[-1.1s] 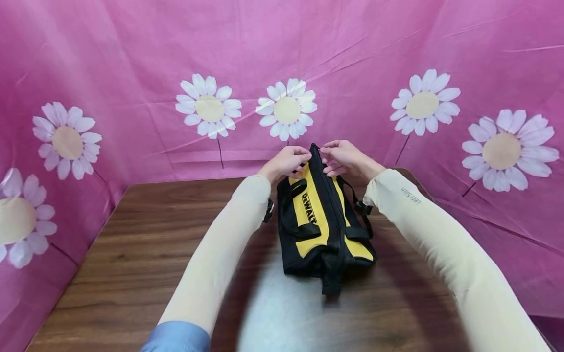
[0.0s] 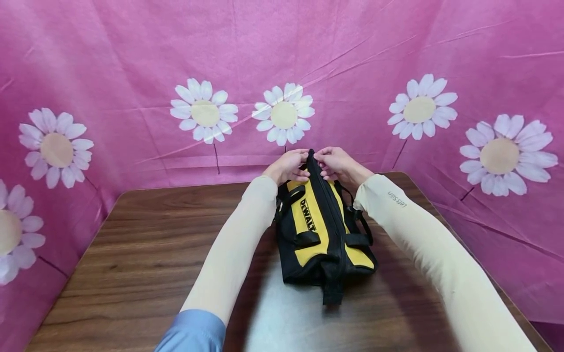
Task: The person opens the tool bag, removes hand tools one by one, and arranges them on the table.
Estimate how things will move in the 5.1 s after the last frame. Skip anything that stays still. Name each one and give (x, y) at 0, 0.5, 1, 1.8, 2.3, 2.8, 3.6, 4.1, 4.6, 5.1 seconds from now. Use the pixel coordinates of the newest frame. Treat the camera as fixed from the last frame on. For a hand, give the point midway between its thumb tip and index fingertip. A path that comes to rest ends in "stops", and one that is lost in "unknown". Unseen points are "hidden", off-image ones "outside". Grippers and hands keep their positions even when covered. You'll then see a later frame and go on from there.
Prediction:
black and yellow tool bag: (324, 227) (324, 228) (324, 228) (324, 229) (325, 228) (325, 227) (321, 222) (328, 214) stops
left hand: (316, 151) (318, 150) (316, 150) (313, 150) (313, 151) (321, 171) (319, 164) (317, 156) (331, 174) (337, 197)
right hand: (321, 155) (322, 159) (321, 159) (325, 175) (327, 180) (327, 180) (340, 195) (351, 198) (352, 205) (353, 207)

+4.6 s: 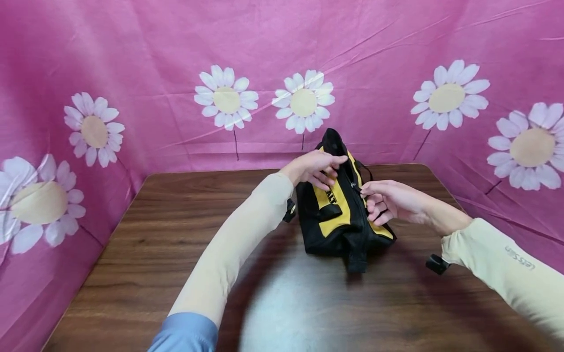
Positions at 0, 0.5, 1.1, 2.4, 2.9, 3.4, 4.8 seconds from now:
left hand: (349, 163) (355, 186) (348, 180) (361, 216) (349, 218) (348, 210) (342, 173)
right hand: (369, 194) (370, 196) (385, 219) (389, 263) (394, 273) (403, 245) (370, 169)

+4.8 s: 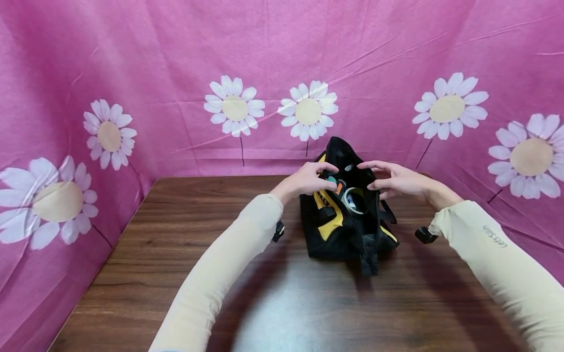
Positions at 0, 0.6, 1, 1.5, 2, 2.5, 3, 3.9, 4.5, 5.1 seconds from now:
left hand: (345, 178) (330, 180) (317, 177) (303, 183) (312, 183) (314, 193) (315, 197) (330, 162) (359, 153) (345, 178)
right hand: (373, 175) (380, 171) (395, 172) (407, 174) (403, 179) (399, 188) (398, 191) (391, 184) (392, 190) (391, 193)

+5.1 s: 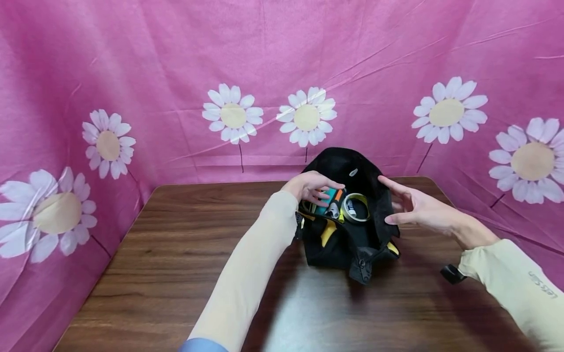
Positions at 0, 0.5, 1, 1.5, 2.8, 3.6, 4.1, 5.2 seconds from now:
white tape roll with yellow core: (355, 207) (355, 207) (355, 206) (354, 205) (352, 206) (350, 205) (345, 192) (225, 179)
left hand: (344, 184) (357, 195) (354, 199) (350, 201) (357, 199) (356, 199) (352, 180) (219, 171)

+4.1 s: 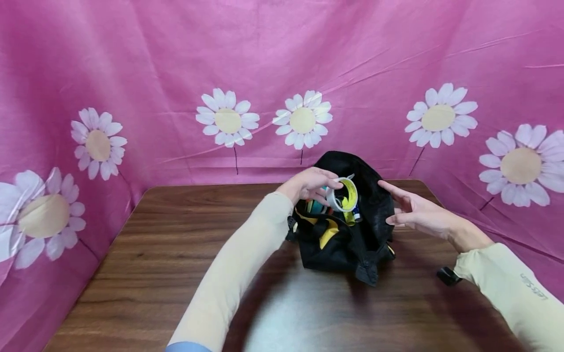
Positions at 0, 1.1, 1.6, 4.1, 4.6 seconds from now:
white tape roll with yellow core: (342, 195) (221, 181) (181, 197) hidden (149, 221)
left hand: (348, 183) (214, 173) (170, 196) unknown

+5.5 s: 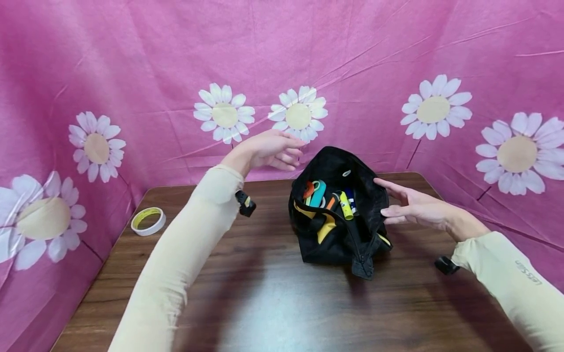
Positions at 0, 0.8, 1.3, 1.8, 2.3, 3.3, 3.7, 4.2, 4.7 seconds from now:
round orange tape measure: (308, 190) (308, 190) (308, 190) (308, 190) (309, 192) (318, 194) (319, 194) (320, 190) (326, 192)
left hand: (310, 144) (349, 166) (339, 180) (329, 174) (328, 183) (331, 195) (334, 196) (336, 188) (335, 188)

